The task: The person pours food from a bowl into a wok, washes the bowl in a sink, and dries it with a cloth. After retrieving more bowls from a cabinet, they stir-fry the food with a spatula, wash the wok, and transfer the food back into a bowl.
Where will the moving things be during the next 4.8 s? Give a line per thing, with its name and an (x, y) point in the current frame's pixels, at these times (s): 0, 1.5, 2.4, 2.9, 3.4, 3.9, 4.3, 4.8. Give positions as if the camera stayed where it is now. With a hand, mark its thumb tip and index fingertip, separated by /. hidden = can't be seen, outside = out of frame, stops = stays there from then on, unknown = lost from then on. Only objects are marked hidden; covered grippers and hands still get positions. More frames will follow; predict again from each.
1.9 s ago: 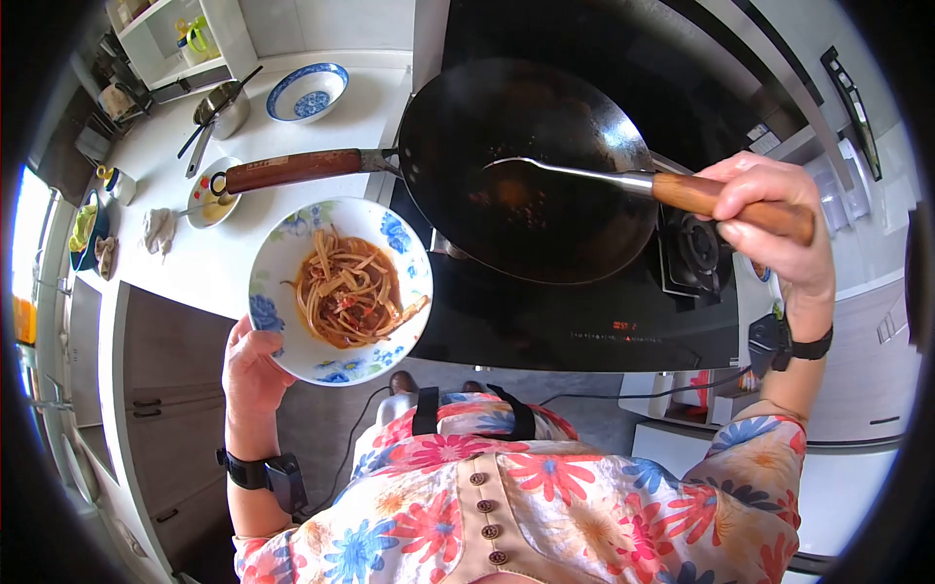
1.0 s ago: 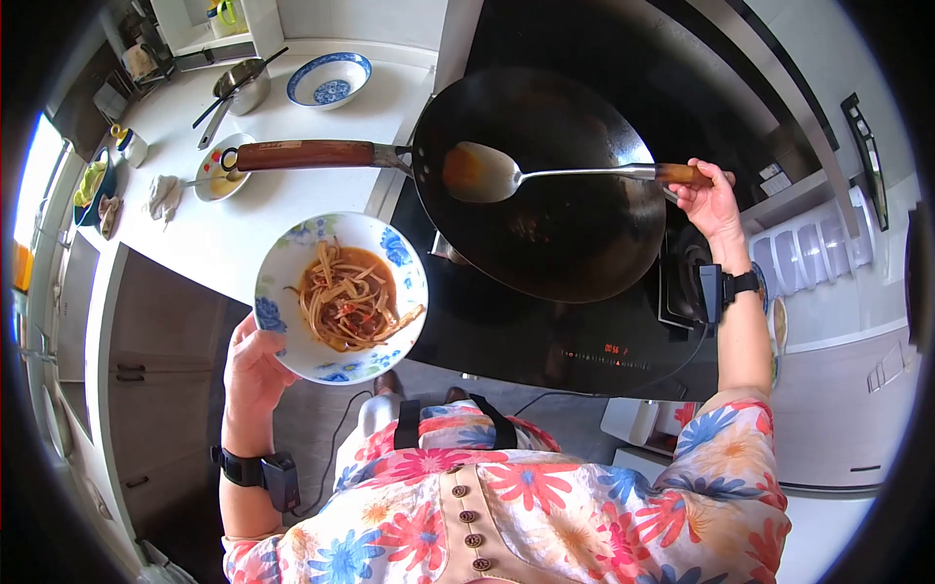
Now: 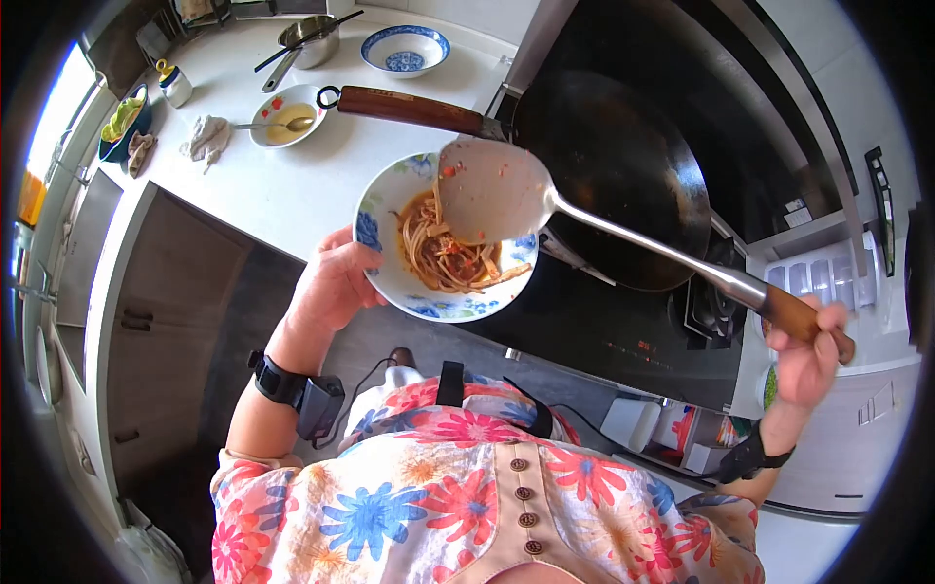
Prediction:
blue floral bowl of stir-fried food: (446, 241) (393, 147) (393, 147) (393, 147) (393, 147) (393, 147) hidden hidden
black wok with wooden handle: (611, 178) (611, 178) (622, 172) (605, 172) (254, 131) (58, 281) (58, 295) (79, 299)
metal spatula with wooden handle: (657, 251) (641, 262) (618, 263) (620, 249) (448, 173) (183, 223) (143, 231) (143, 231)
left hand: (369, 254)/(393, 237) (326, 174)/(333, 178) (514, 289)/(523, 289) (516, 384)/(518, 354) (192, 443)/(211, 410) (72, 416)/(78, 403) (65, 384)/(69, 374) (74, 387)/(79, 377)
right hand: (827, 335)/(822, 322) (666, 336)/(673, 322) (630, 367)/(647, 332) (649, 376)/(661, 356) (360, 401)/(324, 380) (83, 296)/(75, 315) (52, 239)/(50, 255) (38, 260)/(35, 271)

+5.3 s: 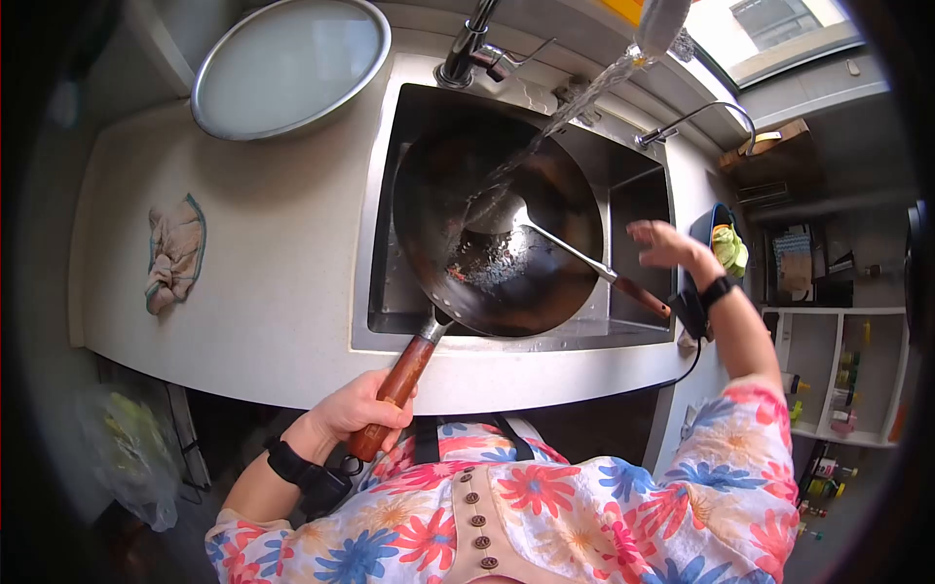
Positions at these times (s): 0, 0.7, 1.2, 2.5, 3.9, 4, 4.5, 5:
black wok with wooden handle: (497, 223) (511, 244) (529, 254) (523, 249) (532, 262) (531, 262) (525, 258) (511, 235)
metal spatula with wooden handle: (576, 254) (540, 220) (544, 279) (573, 237) (560, 286) (560, 281) (534, 285) (528, 290)
left hand: (406, 424)/(413, 396) (423, 423)/(419, 399) (438, 436)/(430, 404) (435, 440)/(435, 409) (445, 445)/(435, 419) (443, 444)/(436, 415) (437, 440)/(444, 411) (432, 440)/(436, 416)
right hand: (645, 262)/(629, 228) (624, 308)/(629, 300) (650, 362)/(644, 351) (651, 318)/(644, 312) (639, 349)/(618, 365) (634, 345)/(613, 361) (596, 347)/(581, 373) (585, 112)/(573, 102)

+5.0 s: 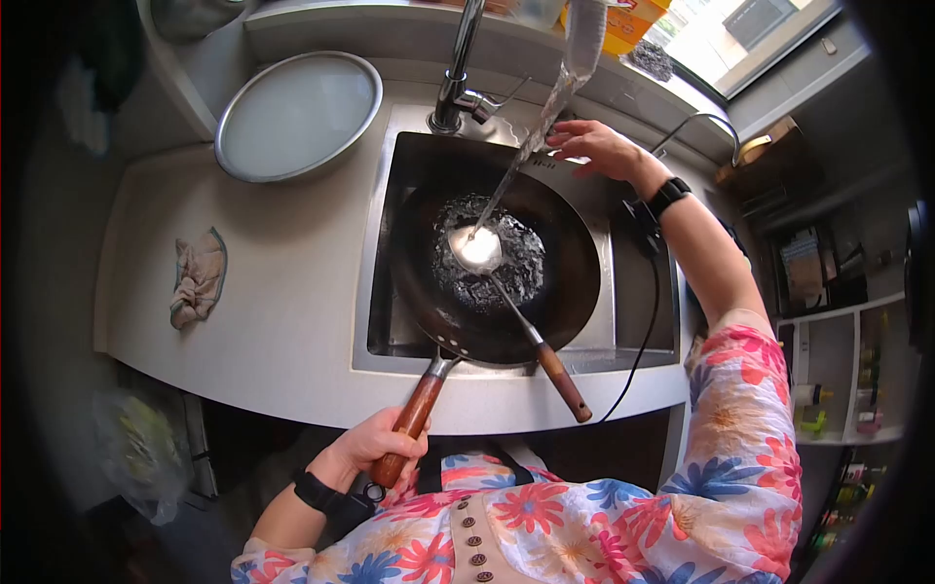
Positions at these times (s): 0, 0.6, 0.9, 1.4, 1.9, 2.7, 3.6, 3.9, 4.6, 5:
black wok with wooden handle: (494, 263) (483, 257) (510, 266) (529, 270) (595, 257) (609, 239) (607, 255) (604, 251) (597, 250) (592, 262)
metal spatula with wooden handle: (519, 317) (519, 317) (522, 316) (636, 360) (718, 438) (726, 408) stops
brown dishcloth: (708, 349) (708, 349) (708, 349) (708, 349) (708, 349) (705, 348) (550, 271) (553, 190) (562, 286) (534, 246)
left hand: (420, 451)/(426, 430) (423, 451)/(429, 430) (427, 450)/(432, 425) (444, 453)/(438, 431) (490, 464)/(487, 433) (507, 462)/(502, 430) (515, 477)/(508, 432) (511, 474)/(504, 431) (504, 475)/(500, 431) (505, 480)/(499, 440)
right hand: (558, 142)/(550, 134) (576, 278)/(582, 290) (554, 374)/(547, 390) (662, 444)/(674, 428) (696, 500)/(710, 491) (710, 357)/(725, 340) (570, 293)/(564, 275) (571, 208)/(575, 187) (588, 292)/(581, 277) (547, 256)/(550, 237)

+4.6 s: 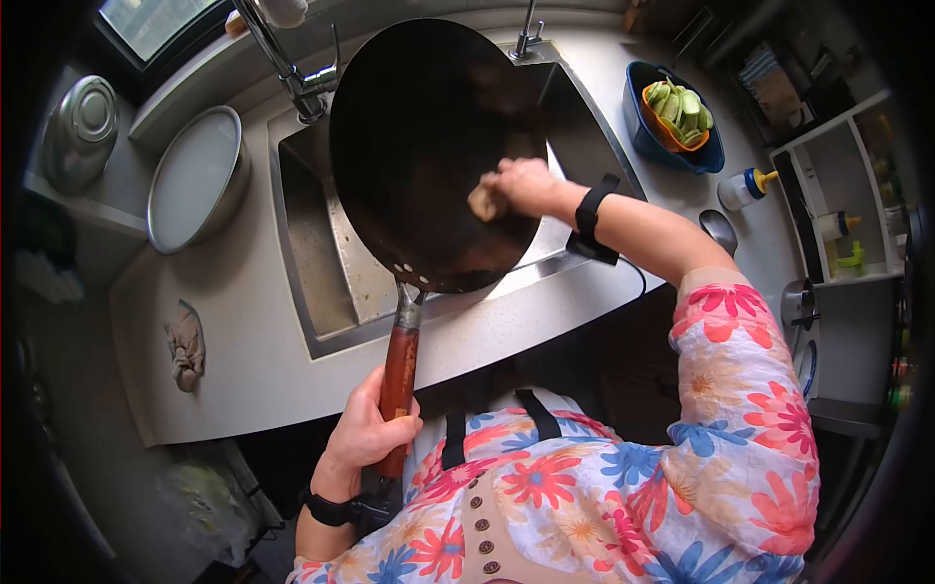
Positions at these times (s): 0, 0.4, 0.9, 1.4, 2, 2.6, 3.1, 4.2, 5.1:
black wok with wooden handle: (438, 155) (440, 168) (460, 175) (454, 169) (505, 183) (624, 275) (805, 436) (787, 508) (783, 510)
metal spatula with wooden handle: (726, 251) (726, 251) (726, 251) (726, 251) (733, 303) (712, 377) (748, 498) (763, 555) (769, 540)
brown dishcloth: (486, 200) (437, 175) (436, 125) (658, 240) (753, 257) stops
left hand: (421, 424)/(414, 378) (428, 429)/(420, 387) (430, 434)/(428, 392) (432, 420)/(426, 377) (479, 427)/(472, 391) (496, 489)/(487, 444) (701, 561)/(703, 528) (794, 505)/(785, 506) (822, 451)/(817, 453)
right hand: (505, 196)/(492, 184) (439, 180)/(438, 160) (443, 140)/(441, 119) (674, 242)/(660, 229) (735, 378)/(742, 368) (698, 457)/(689, 460) (716, 563)/(712, 558) (734, 580)/(733, 580) (747, 573)/(754, 572)

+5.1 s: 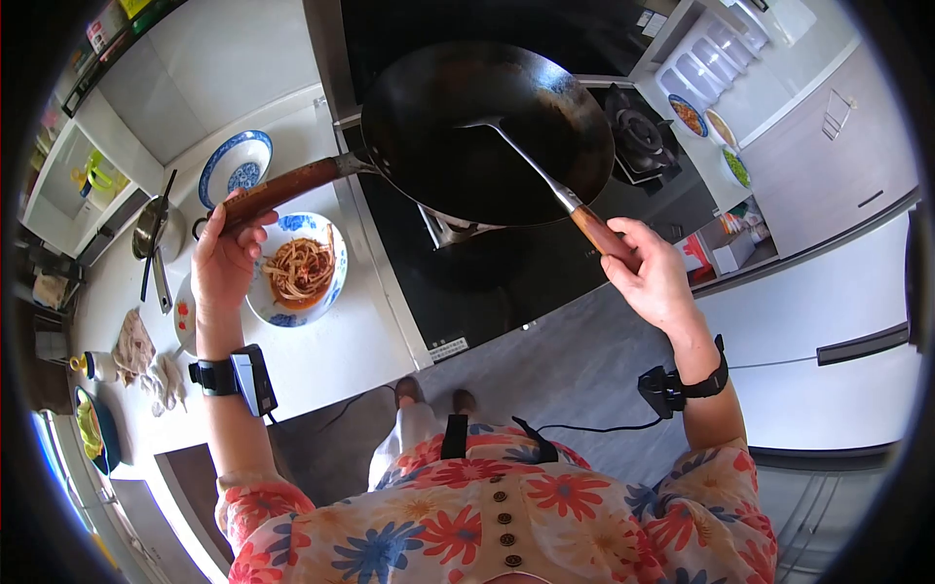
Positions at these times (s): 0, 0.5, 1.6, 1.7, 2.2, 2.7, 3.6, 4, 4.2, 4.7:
blue floral bowl of stir-fried food: (297, 269) (297, 269) (297, 269) (297, 269) (297, 269) (297, 269) (297, 269) (297, 269) (288, 268) (269, 258)
left hand: (214, 208)/(245, 190) (300, 359)/(299, 349) (295, 360)/(293, 352) stops
right hand: (609, 259)/(618, 228) (547, 330)/(547, 338) (516, 327)/(532, 324) (516, 328)/(532, 324) (515, 329)/(532, 326) (517, 328)/(533, 328) (486, 382)/(484, 369) (351, 318)/(347, 300) (328, 307)/(321, 303) (347, 352)/(339, 320)

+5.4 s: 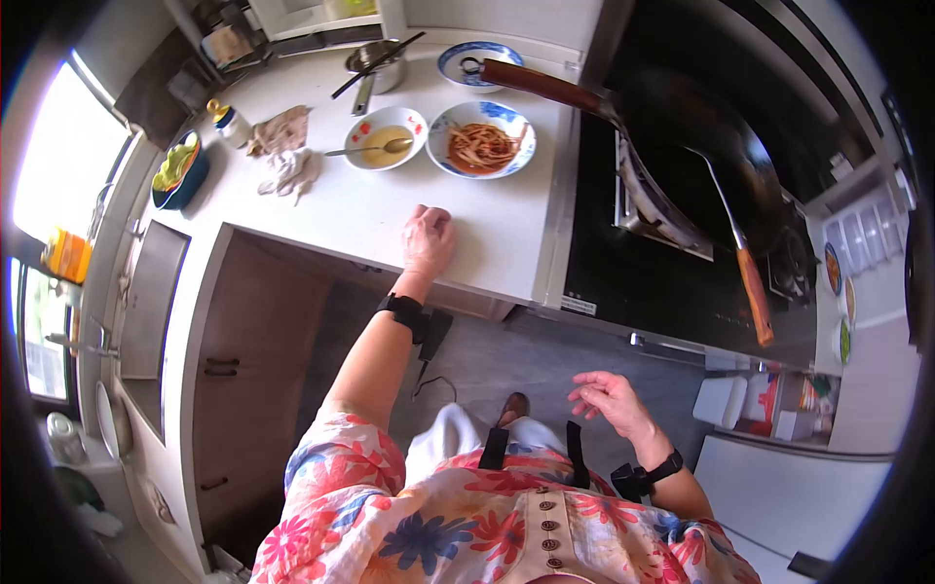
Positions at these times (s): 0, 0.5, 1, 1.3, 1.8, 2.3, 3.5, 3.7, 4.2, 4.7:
white bowl with red flowers: (386, 139) (384, 140) (379, 155) (376, 183) (452, 178) (536, 179) (668, 125) (666, 127) (668, 123) (671, 119)
metal spoon: (370, 149) (370, 149) (361, 160) (356, 183) (455, 189) (561, 175) (776, 210) (772, 209) (755, 203) (743, 201)
left hand: (444, 223)/(445, 218) (362, 158)/(368, 160) (353, 176)/(358, 169) (344, 201)/(355, 185) (412, 198)/(417, 188) (499, 197)/(506, 169) (662, 119)/(648, 102) (661, 119)/(645, 98) (662, 109)/(641, 87) (664, 107)/(644, 83)
right hand: (583, 390)/(575, 381) (525, 330)/(519, 322) (483, 287)/(480, 283) (434, 220)/(433, 213) (382, 193)/(395, 178) (580, 211)/(577, 190) (789, 248)/(792, 230) (783, 245)/(786, 227) (766, 234)/(768, 219) (752, 231)/(755, 216)

